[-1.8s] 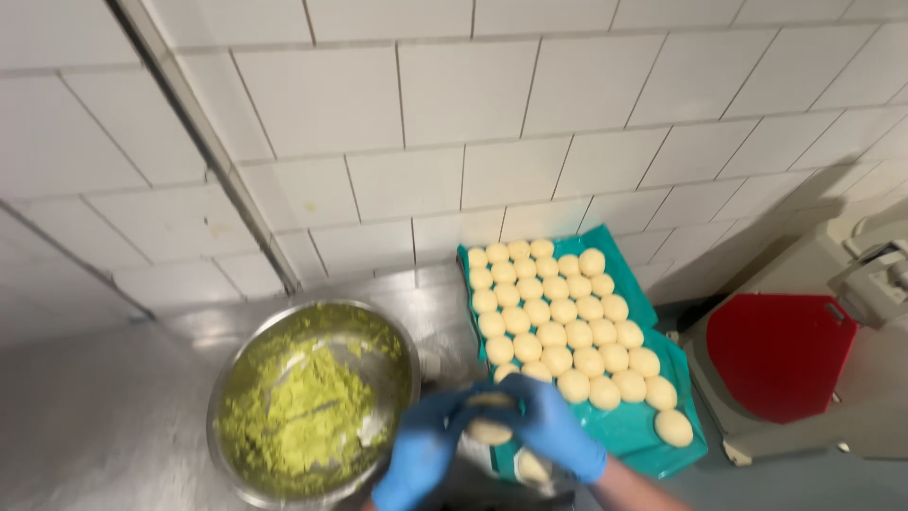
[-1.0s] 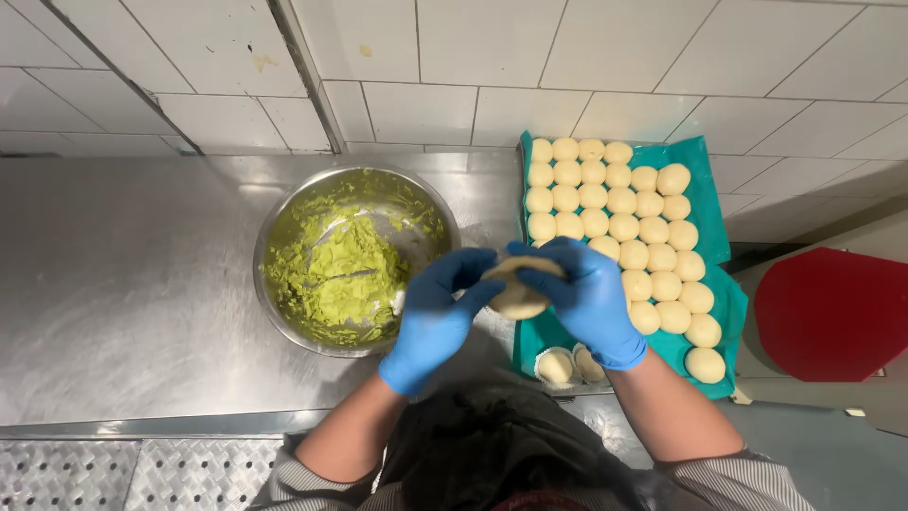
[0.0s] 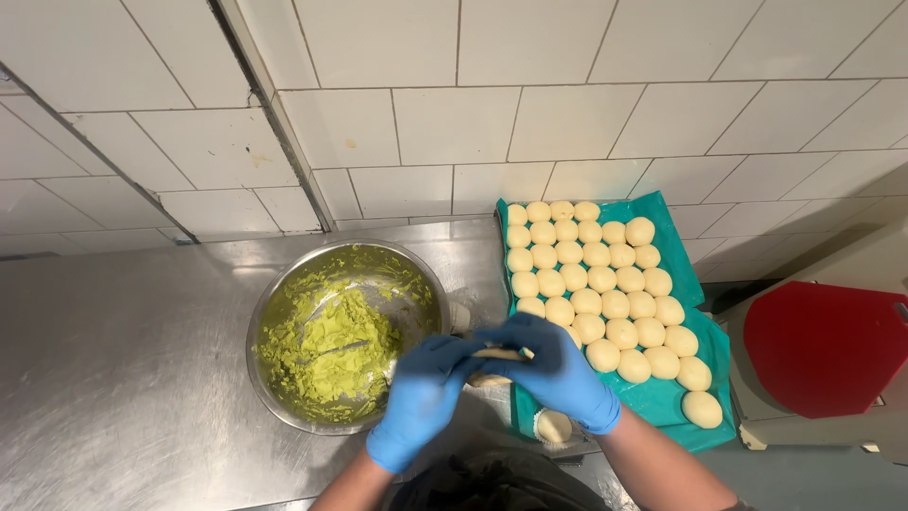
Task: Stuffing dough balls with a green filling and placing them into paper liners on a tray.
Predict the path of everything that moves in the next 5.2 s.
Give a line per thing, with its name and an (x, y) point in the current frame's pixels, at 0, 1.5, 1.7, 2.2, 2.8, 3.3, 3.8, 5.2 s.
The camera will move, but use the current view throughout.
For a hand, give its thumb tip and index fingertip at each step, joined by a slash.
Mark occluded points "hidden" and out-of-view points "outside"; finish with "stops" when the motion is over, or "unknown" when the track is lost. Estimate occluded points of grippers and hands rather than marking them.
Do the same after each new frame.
pale dough ball: (497, 361) (279, 449) (290, 450) (301, 442) (310, 440) (301, 428) (327, 363) (336, 397)
metal spoon: hidden hidden (350, 339) hidden hidden (376, 346) (335, 361) (365, 359)
left hand: (474, 360)/(478, 345) (237, 453)/(265, 438) (248, 456)/(279, 435) (253, 450)/(286, 428) (264, 446)/(294, 425) (260, 431)/(290, 409) (334, 366)/(327, 351) (300, 381)/(335, 361)
right hand: (493, 367)/(477, 332) (399, 338)/(411, 336) (367, 331)/(377, 327) (410, 354)/(418, 356) (383, 355)/(392, 364) (382, 341)/(381, 343) (378, 386)/(351, 372) (381, 371)/(365, 356)

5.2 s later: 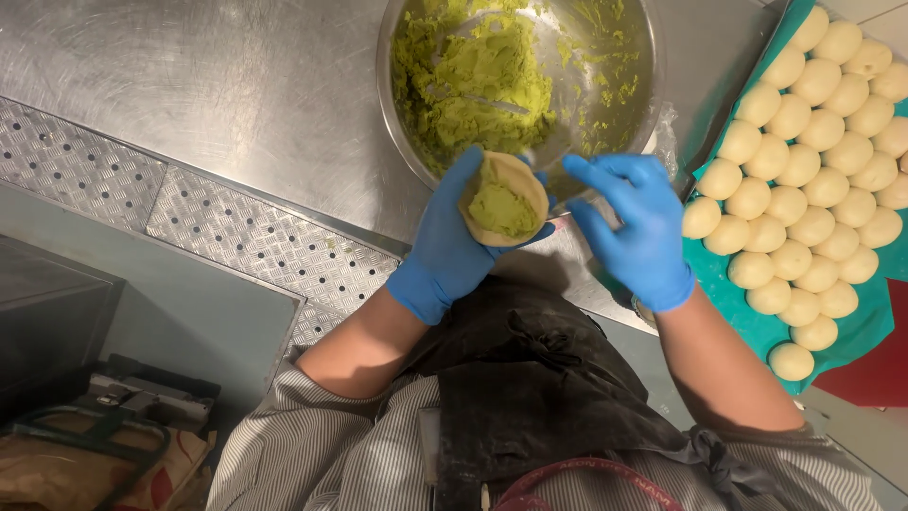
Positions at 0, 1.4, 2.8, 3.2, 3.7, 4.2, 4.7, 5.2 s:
pale dough ball: (504, 199) (462, 179) (848, 384) (845, 392) (866, 358) outside (888, 401) (863, 369)
metal spoon: (545, 163) hidden (666, 176) stops
left hand: (471, 155)/(516, 150) (424, 147)/(455, 146) (868, 380)/(868, 361) (892, 403)/(877, 367) outside/(906, 334) outside outside (901, 361)/outside
right hand: (568, 196)/(565, 168) (515, 183)/(531, 151) (861, 388)/(905, 363) (857, 409)/(880, 407) (869, 370)/(885, 370) (901, 398)/outside (866, 418)/outside (862, 383)/(876, 375)

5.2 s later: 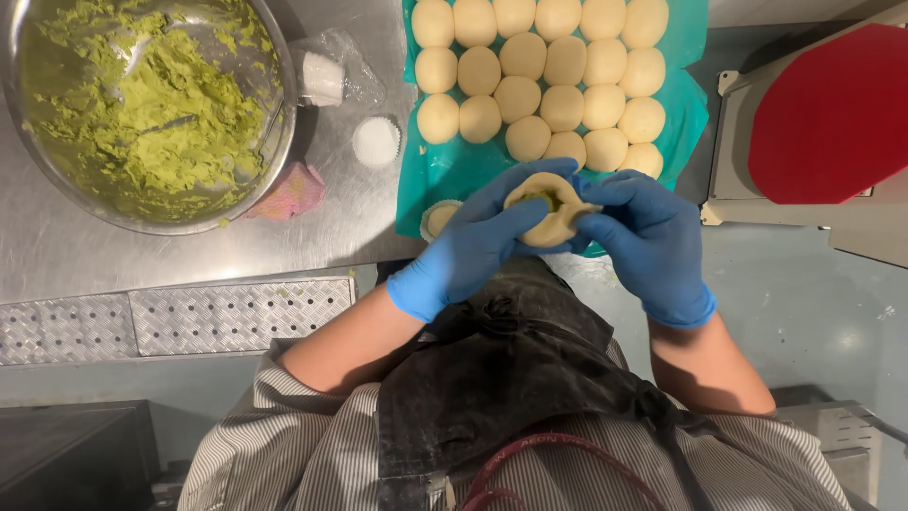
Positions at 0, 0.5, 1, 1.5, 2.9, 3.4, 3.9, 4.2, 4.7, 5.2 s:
pale dough ball: (546, 209) (540, 250) (548, 270) (535, 240) (539, 287) (536, 277) (665, 236) (660, 239) (557, 218) (557, 211)
white paper liner: hidden hidden hidden hidden hidden hidden hidden (391, 133) (525, 185) (533, 203)
left hand: (537, 188)/(565, 165) (544, 226)/(566, 203) (541, 257)/(573, 228) (542, 221)/(567, 197) (486, 175)/(599, 183) (502, 175)/(602, 207) (391, 131)/(369, 90) (377, 121)/(375, 106) (490, 173)/(509, 124) (533, 168)/(558, 168)
right hand: (578, 220)/(585, 205) (558, 247)/(567, 229) (536, 288)/(548, 244) (556, 265)/(569, 245) (548, 286)/(570, 277) (547, 284)/(563, 257) (750, 212)/(664, 210) (733, 228)/(652, 202) (587, 208)/(569, 170) (552, 215)/(575, 179)

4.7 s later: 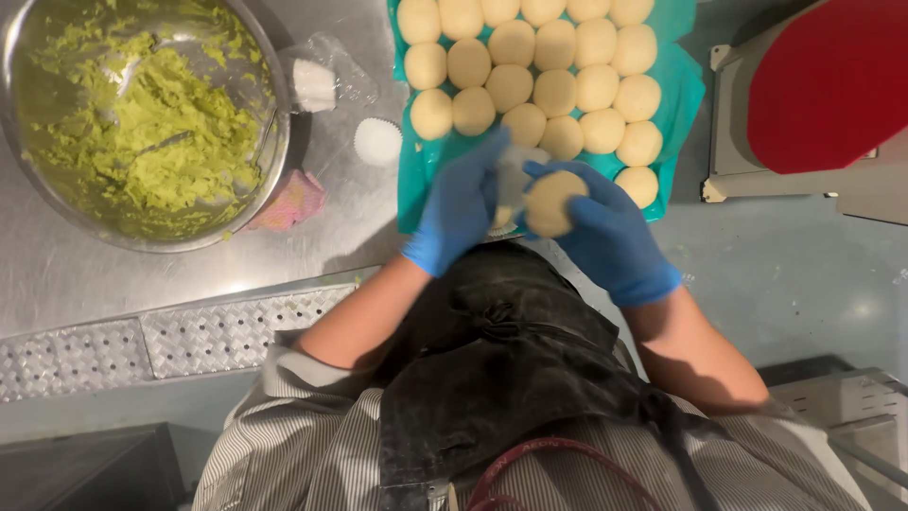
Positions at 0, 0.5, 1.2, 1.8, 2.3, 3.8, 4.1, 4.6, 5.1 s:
pale dough ball: (555, 203) (554, 196) (569, 171) (542, 201) stops
pale dough ball: (431, 114) (431, 114) (431, 114) (431, 114) hidden (557, 198) (558, 205) (557, 209) (566, 217)
white paper liner: (519, 173) (533, 194) (575, 181) (543, 192) stops
left hand: (484, 165)/(498, 114) (526, 155)/(552, 153) (557, 155)/(544, 142) (463, 153)/(461, 136) (445, 124)/(444, 95) (526, 213)/(526, 170) (538, 210)/(537, 167) (535, 221)/(533, 174) (537, 222)/(538, 195)
right hand: (584, 190)/(563, 154) (550, 201)/(569, 163) (572, 163)/(578, 137) (569, 188)/(571, 166) (633, 190)/(632, 177) (569, 189)/(576, 175) (558, 196)/(565, 174) (569, 195)/(577, 178) (565, 210)/(576, 178)

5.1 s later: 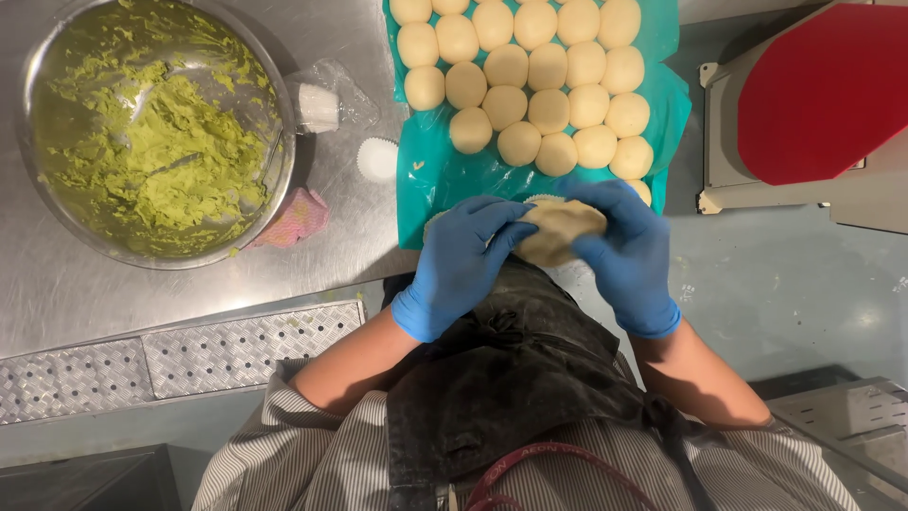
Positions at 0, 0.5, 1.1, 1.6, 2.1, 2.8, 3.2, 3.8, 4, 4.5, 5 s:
pale dough ball: (558, 230) (555, 248) (564, 233) (563, 241) (522, 243) (252, 296) (145, 338) (173, 287) (191, 277) stops
metal spoon: (270, 158) (270, 158) (270, 158) (270, 158) (270, 158) (270, 158) (285, 172) (165, 197) (172, 199) (188, 202) (202, 205)
left hand: (530, 236)/(531, 210) (539, 228)/(543, 208) (549, 248)/(537, 211) (540, 241)/(538, 228) (500, 251)/(497, 237) (209, 312)/(233, 285) (83, 357)/(124, 325) (97, 296)/(152, 270) (120, 288)/(170, 260) (124, 288)/(171, 254) (114, 287)/(168, 252)
right hand: (557, 224)/(566, 194) (551, 247)/(558, 206) (568, 229)/(574, 203) (556, 245)/(568, 221) (519, 251)/(531, 212) (265, 179)/(250, 158) (288, 137)/(291, 129) (173, 188)/(183, 183) (167, 190)/(168, 191) (197, 199)/(199, 208) (221, 189)/(228, 194)

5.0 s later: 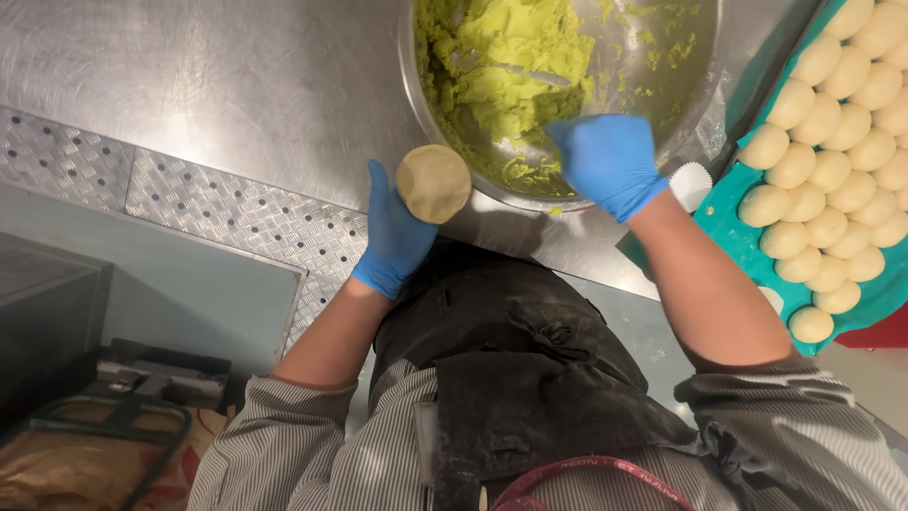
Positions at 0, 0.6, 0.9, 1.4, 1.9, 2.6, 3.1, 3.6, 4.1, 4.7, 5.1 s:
pale dough ball: (433, 183) (433, 179) (502, 157) (505, 156) (532, 143) (516, 156) (569, 209) (740, 283) (855, 358) (882, 374) (894, 381)
metal spoon: (533, 138) (553, 156) (551, 165) (633, 187) (595, 174) (587, 156) (636, 156) stops
left hand: (367, 158)/(429, 147) (372, 156)/(428, 142) (504, 167)/(500, 123) (525, 174)/(510, 120) (575, 184)/(537, 89) (508, 166)/(505, 114) (553, 190)/(573, 172) (739, 293)/(747, 262) (889, 376)/(897, 340) outside outside
right hand: (568, 137)/(562, 142) (593, 160)/(576, 150) (612, 201)/(603, 180) (677, 232)/(665, 207) (631, 211)/(612, 232) (613, 190)/(609, 184) (650, 234)/(669, 186) (770, 334)/(802, 303) (887, 361)/(905, 355) (907, 394)/outside outside

